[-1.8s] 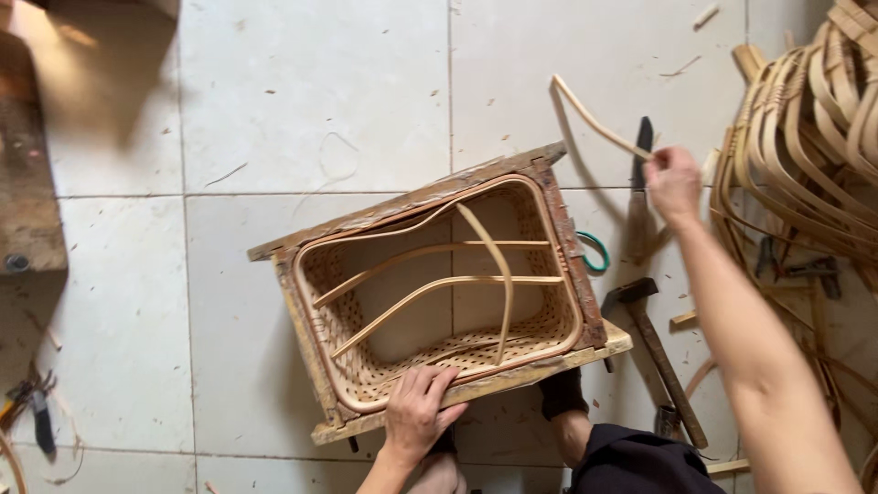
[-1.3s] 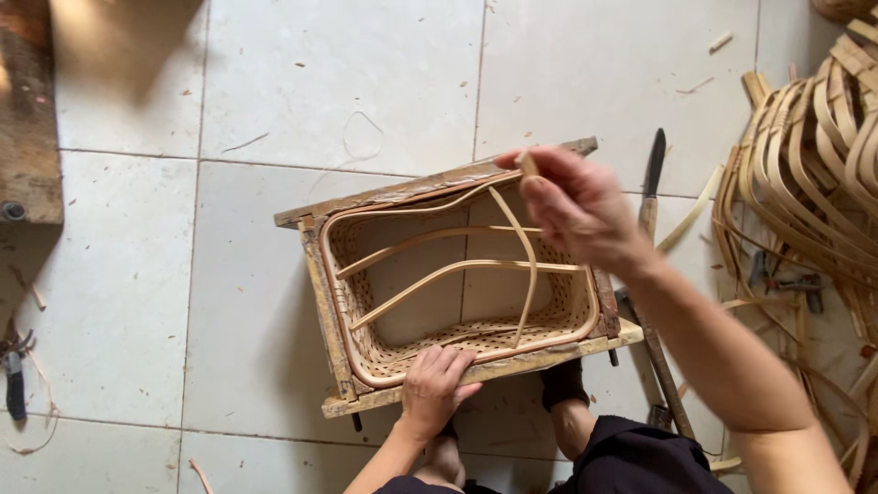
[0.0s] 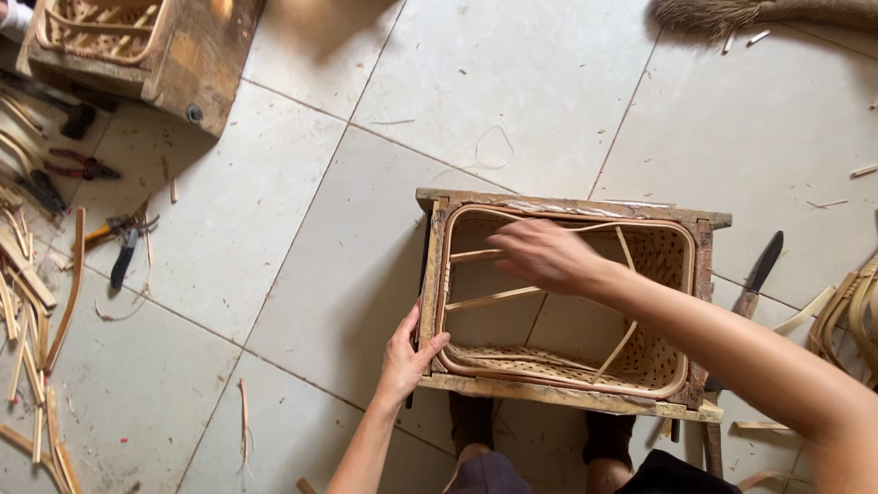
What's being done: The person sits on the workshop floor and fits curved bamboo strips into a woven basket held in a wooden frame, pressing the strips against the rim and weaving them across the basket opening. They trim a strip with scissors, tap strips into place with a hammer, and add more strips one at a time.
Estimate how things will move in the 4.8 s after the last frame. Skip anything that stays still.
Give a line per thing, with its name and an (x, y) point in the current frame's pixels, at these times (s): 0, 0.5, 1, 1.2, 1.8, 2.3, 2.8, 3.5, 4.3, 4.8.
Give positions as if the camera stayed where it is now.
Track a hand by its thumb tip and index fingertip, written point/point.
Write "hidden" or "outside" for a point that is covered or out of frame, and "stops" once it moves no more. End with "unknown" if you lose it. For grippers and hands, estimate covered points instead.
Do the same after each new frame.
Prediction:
woven basket in wooden frame: (567, 302) (564, 307) (552, 304) (544, 304) (555, 316) (549, 317) (526, 312) (513, 307) (528, 303) (511, 296)
long brown bamboo strip: (473, 255) (574, 254) (847, 149) (834, 207) (808, 327) stops
left hand: (449, 336)/(421, 298) (444, 340)/(417, 301) (536, 267)/(519, 209) (590, 245)/(571, 201) (585, 248)/(576, 211) (578, 251)/(568, 215) (561, 252)/(553, 216) (542, 247)/(539, 214) (552, 241)/(549, 192) (558, 234)/(529, 207)
right hand: (506, 266)/(503, 242) (439, 272)/(445, 265) (852, 170)/(830, 174) (724, 235)/(736, 229) (435, 297)/(456, 290) (416, 297)/(434, 300) (401, 300)/(418, 301) (394, 315)/(385, 280) (635, 296)/(625, 279) (699, 374)/(701, 374)

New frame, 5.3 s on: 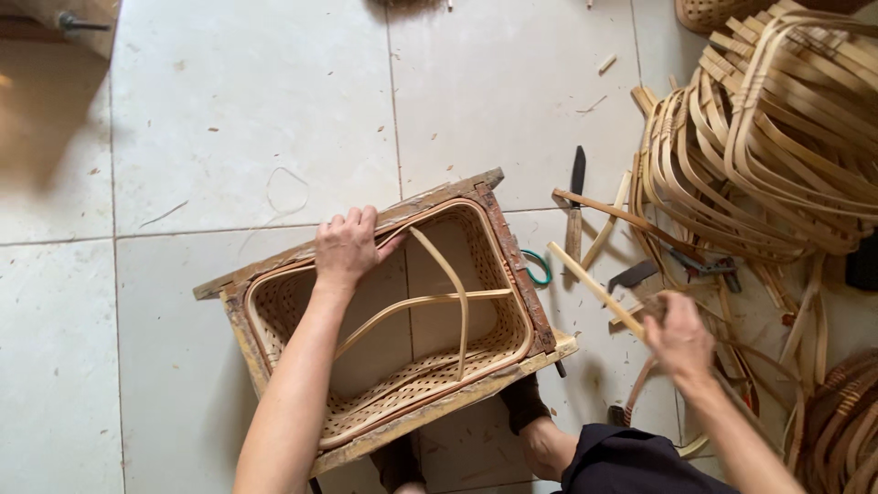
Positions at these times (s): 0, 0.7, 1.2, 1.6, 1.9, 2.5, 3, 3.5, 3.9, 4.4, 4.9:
woven basket in wooden frame: (391, 322) (397, 314) (416, 312) (439, 298) (441, 296) (437, 298) (404, 315) (382, 320) (377, 328) (396, 322) (399, 316)
hammer with wooden handle: (658, 305) (549, 387) (383, 469) (316, 450) (319, 441) (329, 431) (431, 452) (618, 348) (500, 353) stops
short pale bamboo strip: (597, 291) (512, 179) (512, 179) (512, 179) (512, 179) (512, 179) (512, 179) (512, 179) (519, 163) (576, 132) (437, 322)
left hand: (404, 237)/(365, 224) (419, 231)/(380, 214) (429, 227)/(395, 203) (441, 225)/(404, 199) (439, 224)/(404, 199) (435, 226)/(399, 205) (416, 235)/(379, 211) (382, 338)/(380, 328) (430, 435)/(416, 401) (430, 437)/(419, 397) (436, 422)/(421, 398)
right hand: (641, 317)/(657, 298) (600, 327)/(564, 306) (587, 349)/(536, 316) (445, 412)/(424, 366) (424, 420)/(405, 378) (419, 415)/(394, 373) (615, 320)/(604, 295) (594, 362)/(598, 341) (555, 186)/(552, 162) (605, 113)/(604, 111) (422, 207)/(406, 216)

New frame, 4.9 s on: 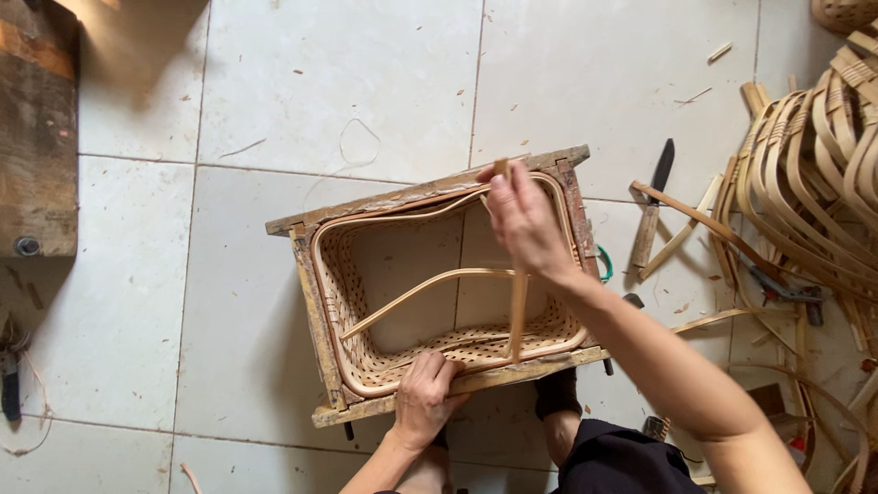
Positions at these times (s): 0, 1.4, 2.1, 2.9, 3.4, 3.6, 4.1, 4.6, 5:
woven basket in wooden frame: (446, 285) (471, 278) (454, 282) (468, 281) (468, 284) (466, 282) (459, 288) (444, 294) (441, 282)
short pale bamboo strip: (519, 288) hidden hidden (627, 267) (627, 267) (627, 267) (627, 267) (627, 267) (585, 275)
long curved bamboo strip: (446, 276) (471, 268) (691, 228) (649, 280) stops
left hand: (466, 395)/(457, 369) (359, 356)/(326, 327) (379, 307)/(329, 271) (482, 209)/(455, 177) (483, 207)/(454, 178) (484, 209)/(452, 181) (474, 212)/(446, 186) (466, 211)/(437, 185) (443, 302)/(428, 276)
right hand: (498, 176)/(479, 184) (346, 350)/(374, 333) (671, 83)/(653, 105) (352, 336)/(361, 325) (336, 330)/(354, 322) (342, 326)/(349, 317) (347, 327)/(344, 315) (333, 325)/(321, 306) (580, 191)/(573, 188)

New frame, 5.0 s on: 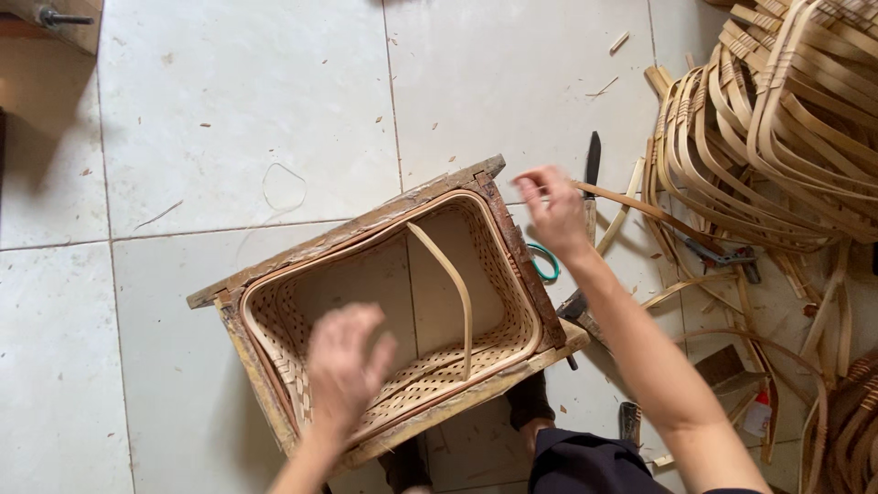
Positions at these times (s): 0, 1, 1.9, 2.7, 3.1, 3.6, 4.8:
woven basket in wooden frame: (391, 316) (408, 312) (401, 308) (396, 318) (392, 320) (392, 322) (418, 305)
short pale bamboo strip: (536, 278) (428, 323) (444, 319) (417, 294) stops
long brown bamboo strip: (645, 207) (645, 207) (645, 207) (645, 207) (664, 217) (651, 252) (651, 252)
pale wide bamboo strip: (621, 215) (621, 215) (621, 215) (621, 215) (621, 215) (621, 202) (392, 340)
left hand: (397, 336)/(377, 312) (444, 424)/(429, 403) (374, 230)/(370, 227) (326, 257)/(334, 243) (325, 257)/(330, 242) (326, 259)/(331, 244) (352, 248)/(353, 233)
right hand: (514, 197)/(508, 194) (395, 234)/(391, 245) (412, 245)/(415, 246) (545, 199)/(553, 182) (596, 183)/(601, 170) (617, 198)/(641, 180) (381, 235)/(380, 244)

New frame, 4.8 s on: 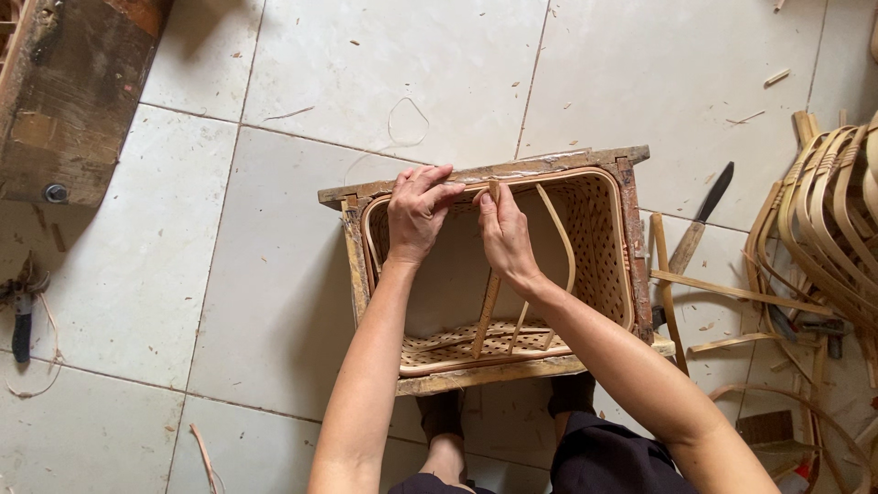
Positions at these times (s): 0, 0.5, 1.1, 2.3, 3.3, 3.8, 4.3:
woven basket in wooden frame: (497, 272) (494, 271) (491, 273) (445, 276) (501, 271) stops
pale wide bamboo strip: (491, 288) (493, 286) (492, 287) (493, 264) stops
short bent bamboo strip: (738, 339) (738, 339) (738, 339) (736, 339) (456, 300) (466, 292) (465, 291)
left hand: (452, 198)/(460, 184) (452, 197)/(459, 183) (442, 199)/(454, 183) (359, 206)/(371, 191) (405, 205)/(413, 189) stops
right hand: (486, 194)/(480, 203) (469, 204)/(472, 212) (469, 217)/(475, 216) (698, 351)/(690, 333) (433, 205)/(435, 208) (438, 222)/(445, 221) (436, 225)/(440, 219)

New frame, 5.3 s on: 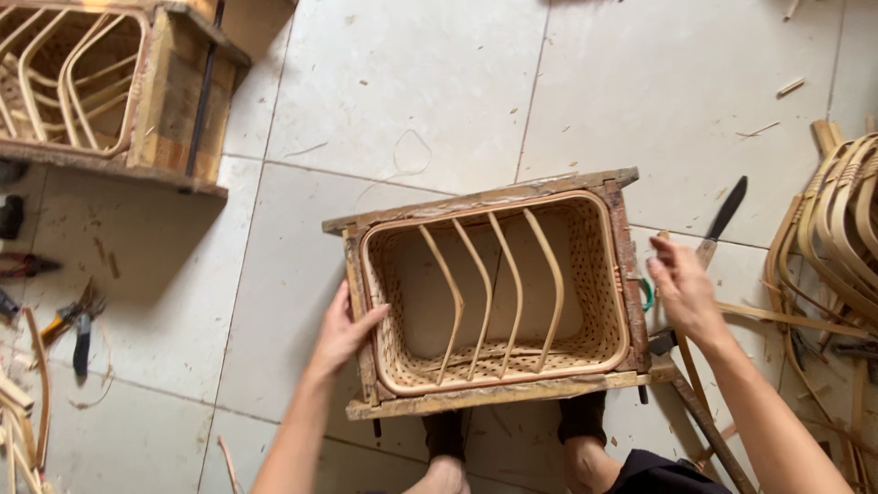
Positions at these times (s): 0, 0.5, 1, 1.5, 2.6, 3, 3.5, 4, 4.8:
woven basket in wooden frame: (494, 294) (479, 307) (452, 267) (421, 293) (479, 311) (483, 301) stops
long brown bamboo strip: (789, 320) (789, 320) (789, 320) (789, 320) (452, 203) (506, 269) (512, 281) (510, 286) (495, 287)
left hand: (374, 309)/(349, 278) (339, 309)/(336, 291) (299, 299)/(292, 288) (276, 277)/(263, 253) (598, 453)/(592, 370) (540, 324)/(548, 313) (542, 322)/(549, 326) (545, 315)/(548, 321) (547, 305)/(547, 314)
right hand: (654, 267)/(649, 251) (619, 289)/(616, 255) (632, 261)/(627, 236) (563, 318)/(559, 306) (482, 234)/(489, 228) (479, 233)/(485, 235) (487, 239)/(496, 237) (488, 242)/(484, 226) (465, 242)/(469, 238)

